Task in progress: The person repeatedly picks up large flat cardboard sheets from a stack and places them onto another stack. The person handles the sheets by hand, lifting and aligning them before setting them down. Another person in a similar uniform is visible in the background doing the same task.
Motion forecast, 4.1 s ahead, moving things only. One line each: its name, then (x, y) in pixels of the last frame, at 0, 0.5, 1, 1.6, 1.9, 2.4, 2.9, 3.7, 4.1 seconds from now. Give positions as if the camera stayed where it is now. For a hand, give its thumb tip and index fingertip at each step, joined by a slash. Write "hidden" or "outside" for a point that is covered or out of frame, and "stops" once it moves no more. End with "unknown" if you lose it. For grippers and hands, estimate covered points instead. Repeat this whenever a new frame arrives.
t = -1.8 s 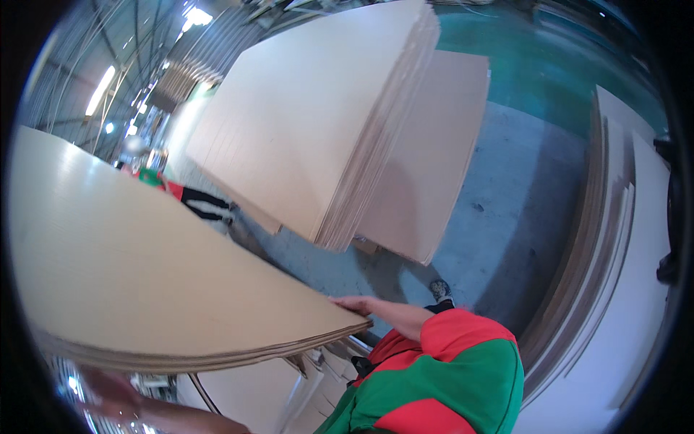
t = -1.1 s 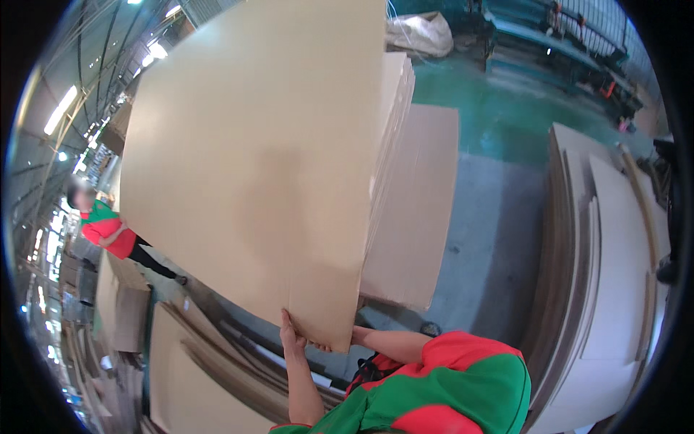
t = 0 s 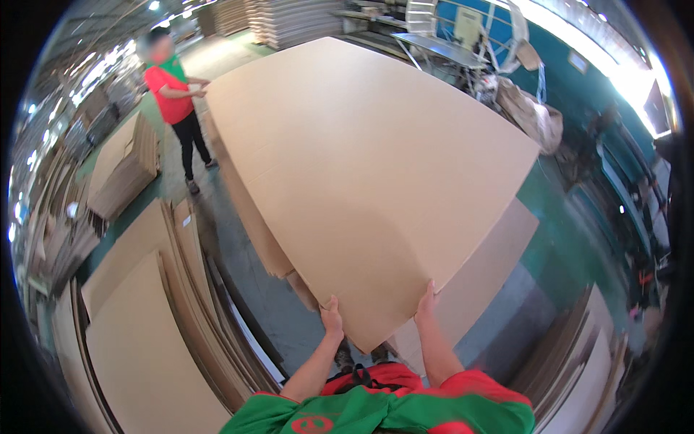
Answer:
bundle of long brown cardboard sheets: (363, 163) (341, 163) (315, 142) stops
bundle of shorter brown cardboard sheets: (141, 358) (141, 358) (141, 358) (141, 358) (141, 358) (160, 374) (156, 375) (150, 366) (158, 365)
left hand: (332, 297)/(330, 292) (346, 280)/(331, 283) (327, 425)/(335, 429) outside outside outside outside outside outside
right hand: (432, 280)/(433, 279) (440, 262)/(425, 261) (415, 323)/(417, 334) (251, 399)/(259, 392) (229, 394)/(240, 391) (228, 400)/(243, 385) (214, 397)/(223, 398) (202, 395)/(213, 395) (227, 376)/(241, 373)

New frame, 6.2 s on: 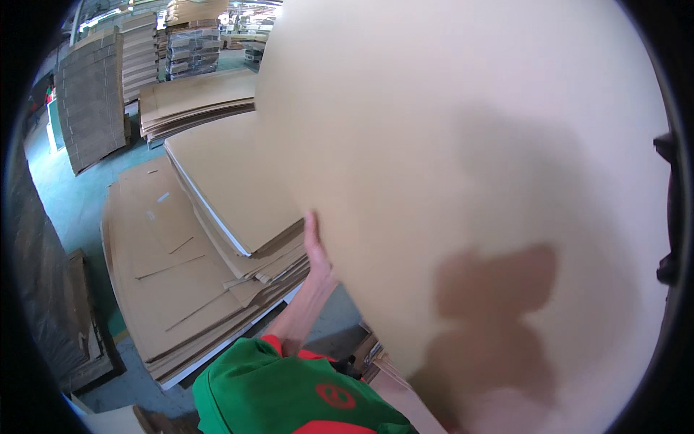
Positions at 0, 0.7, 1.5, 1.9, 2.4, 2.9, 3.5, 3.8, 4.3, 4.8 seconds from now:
bundle of shorter brown cardboard sheets: (477, 184) (503, 191) (580, 322) (593, 300) (557, 276) (499, 315) (500, 308) (497, 292) (493, 295) (490, 287)
left hand: (309, 216)/(339, 205) (433, 109)/(446, 109) (531, 241)/(539, 256) (543, 223)/(543, 237) (525, 219)/(519, 230) (458, 275)/(449, 281) (468, 260)/(457, 262) (410, 207)/(401, 211) (412, 247)/(410, 257) (409, 237)/(403, 246)
right hand: outside/(591, 422) (548, 429)/(561, 420) outside outside (499, 402)/(489, 405) (449, 399)/(430, 404) (448, 365)/(438, 362) (424, 279)/(419, 274) (488, 401)/(486, 415) (469, 426)/(476, 427)

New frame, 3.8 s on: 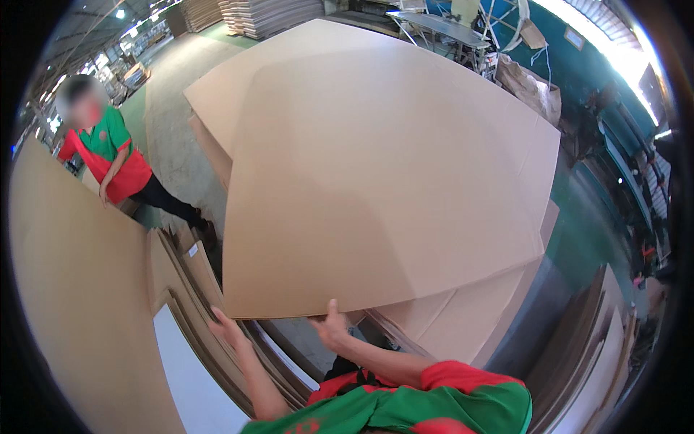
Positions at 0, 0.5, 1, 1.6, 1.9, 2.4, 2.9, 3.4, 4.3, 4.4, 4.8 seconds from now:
bundle of shorter brown cardboard sheets: (380, 174) (383, 184) (363, 175) (359, 184) (372, 179) (414, 216) (428, 182) (412, 180) (400, 185) (394, 186) (412, 191)
left hand: (214, 306)/(218, 311) (272, 297)/(284, 291) (257, 300)/(267, 298) (264, 291)/(273, 290) (260, 290)/(265, 284) (261, 333)/(272, 322) (265, 207)/(269, 222) (274, 213)/(269, 214) (305, 215)/(283, 220) (307, 214)/(284, 219) (345, 255)/(313, 259)
right hand: (332, 300)/(319, 299) (521, 243)/(532, 246) (524, 253)/(528, 244) (536, 235)/(540, 241) (551, 227)/(551, 232) (545, 363)/(542, 365) (506, 359)/(496, 372) (485, 363)/(475, 375) (483, 345)/(478, 366) (482, 345)/(478, 366) (488, 337)/(484, 344)

